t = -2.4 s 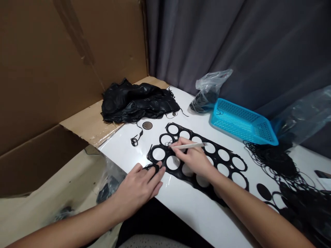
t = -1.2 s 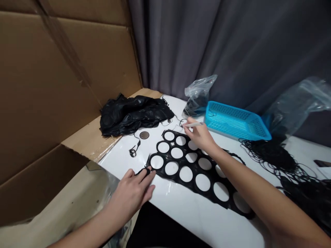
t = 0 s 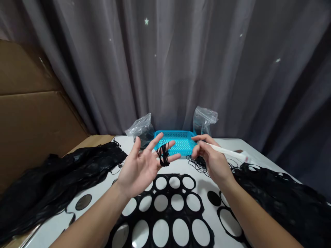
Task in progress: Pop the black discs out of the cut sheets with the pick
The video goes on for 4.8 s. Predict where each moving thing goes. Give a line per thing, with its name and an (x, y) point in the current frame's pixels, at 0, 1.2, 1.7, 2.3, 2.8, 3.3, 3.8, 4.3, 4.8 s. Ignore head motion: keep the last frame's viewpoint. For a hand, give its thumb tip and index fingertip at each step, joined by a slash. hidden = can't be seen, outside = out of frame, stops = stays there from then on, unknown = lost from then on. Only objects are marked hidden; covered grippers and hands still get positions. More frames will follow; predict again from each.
white pen-shaped pick: (226, 152) (199, 169) (167, 138) (166, 140) (210, 175) (205, 177) (205, 178) (224, 164) (195, 173)
bundle of black rubber rings: (163, 155) (175, 161) (166, 139) stops
left hand: (140, 136)/(162, 134) (173, 181)/(172, 154) (143, 193)/(150, 181) (138, 196)/(144, 181) (167, 206)/(170, 186) (187, 208)/(188, 188) (187, 208)/(189, 188) (188, 208)/(188, 188) (176, 213)/(176, 190)
right hand: (198, 140)/(194, 142) (176, 161)/(191, 161) (167, 141)/(169, 137) (165, 136)/(166, 136) (192, 172)/(192, 178) (192, 181)/(195, 184) (192, 182)/(197, 186) (211, 162)/(213, 166) (180, 178)/(185, 182)

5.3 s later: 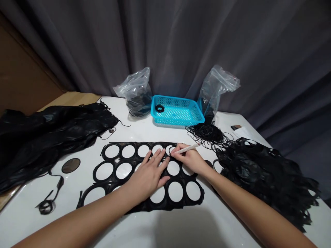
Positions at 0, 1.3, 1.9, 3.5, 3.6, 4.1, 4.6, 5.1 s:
white pen-shaped pick: (186, 149) (173, 146) (168, 151) (233, 115) (228, 118) (153, 148) (150, 170) (142, 142)
left hand: (168, 177)/(170, 158) (151, 176)/(155, 160) (150, 176)/(155, 160) (115, 163)/(114, 150) (112, 162)/(113, 151) (132, 182)/(138, 163) (135, 184)/(138, 163) (123, 184)/(121, 164)
right hand: (172, 154)/(176, 157) (158, 153)/(162, 155) (156, 156)/(158, 160) (214, 121)/(219, 124) (204, 120)/(207, 124) (141, 157)/(143, 157) (144, 158)/(141, 161) (130, 149)/(134, 152)

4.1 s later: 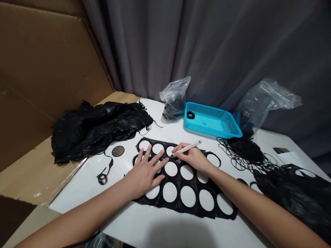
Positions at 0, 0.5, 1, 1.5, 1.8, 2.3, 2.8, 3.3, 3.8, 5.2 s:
white pen-shaped pick: (187, 148) (181, 169) (177, 140) (170, 146) (167, 157) (184, 123) (156, 143) (155, 153) (181, 119) (176, 135)
left hand: (162, 175)/(169, 160) (165, 177)/(169, 159) (156, 174)/(155, 156) (154, 175)/(155, 158) (154, 175)/(156, 159) (154, 177)/(155, 159) (145, 171)/(143, 156) (145, 171)/(143, 156) (143, 166)/(142, 155) (133, 185)/(135, 176)
right hand: (174, 154)/(175, 155) (176, 156)/(172, 158) (165, 145)/(168, 149) (159, 151)/(162, 155) (158, 157)/(157, 159) (174, 124)/(177, 128) (145, 149)/(148, 152) (145, 155)/(145, 158) (167, 120)/(173, 124) (165, 137)/(168, 141)

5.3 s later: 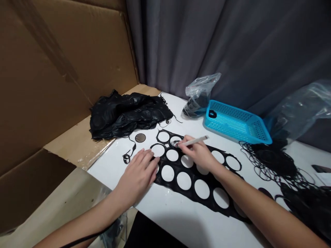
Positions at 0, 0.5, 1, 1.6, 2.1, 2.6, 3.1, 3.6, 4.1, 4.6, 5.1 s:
white pen-shaped pick: (193, 141) (188, 155) (180, 178) (207, 161) (203, 171) (235, 151) (224, 169) (215, 186) (254, 170) (243, 176) (244, 177)
left hand: (157, 168)/(160, 159) (167, 181)/(172, 166) (166, 181)/(171, 166) (181, 182)/(187, 169) (177, 183)/(187, 170) (182, 178)/(187, 169) (189, 184)/(200, 173) (187, 182)/(200, 173) (206, 184)/(215, 173) (202, 187)/(217, 177) unknown
right hand: (181, 143)/(184, 148) (175, 159)/(179, 163) (175, 161)/(171, 163) (192, 163)/(193, 167) (190, 169)/(188, 172) (220, 147)/(222, 152) (208, 168)/(210, 173) (209, 168)/(204, 168) (234, 166)/(236, 172) (226, 173)/(227, 179) (225, 174)/(228, 180)

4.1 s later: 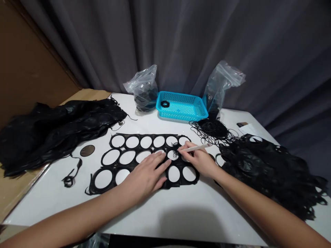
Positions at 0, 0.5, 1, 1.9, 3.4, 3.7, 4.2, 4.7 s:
white pen-shaped pick: (194, 148) (189, 157) (189, 157) (223, 125) (217, 157) (204, 156) (206, 159) (216, 179)
right hand: (181, 151)/(184, 155) (176, 160)/(178, 165) (176, 160)/(179, 165) (206, 124)/(210, 129) (198, 159)/(198, 162) (191, 158)/(190, 159) (204, 145)/(202, 148) (199, 179)/(199, 183)

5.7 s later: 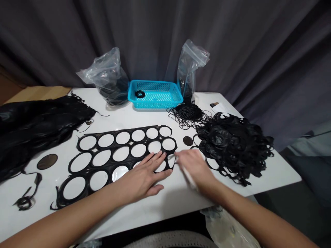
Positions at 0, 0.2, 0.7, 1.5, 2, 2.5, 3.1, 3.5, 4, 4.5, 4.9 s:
white pen-shaped pick: (188, 176) (207, 132) (198, 102) (174, 166) (171, 194) (164, 151) (157, 170) (158, 201) (150, 144) (138, 176) (140, 197)
left hand: (162, 186)/(172, 171) (161, 186)/(172, 173) (159, 190)/(172, 172) (150, 202)/(156, 180) (149, 202)/(157, 179) (142, 209)/(146, 184) (138, 212)/(141, 189) (137, 212)/(141, 189) (129, 216)/(127, 190) (123, 219)/(124, 198) (122, 219)/(124, 198)
right hand: (183, 160)/(176, 158) (193, 130)/(192, 135) (192, 106)/(194, 107) (160, 172)/(165, 177) (161, 180)/(156, 181) (151, 158)/(154, 162) (143, 180)/(145, 184) (146, 185)/(140, 187) (137, 152)/(143, 155) (123, 189)/(128, 193) (125, 199)/(124, 203)

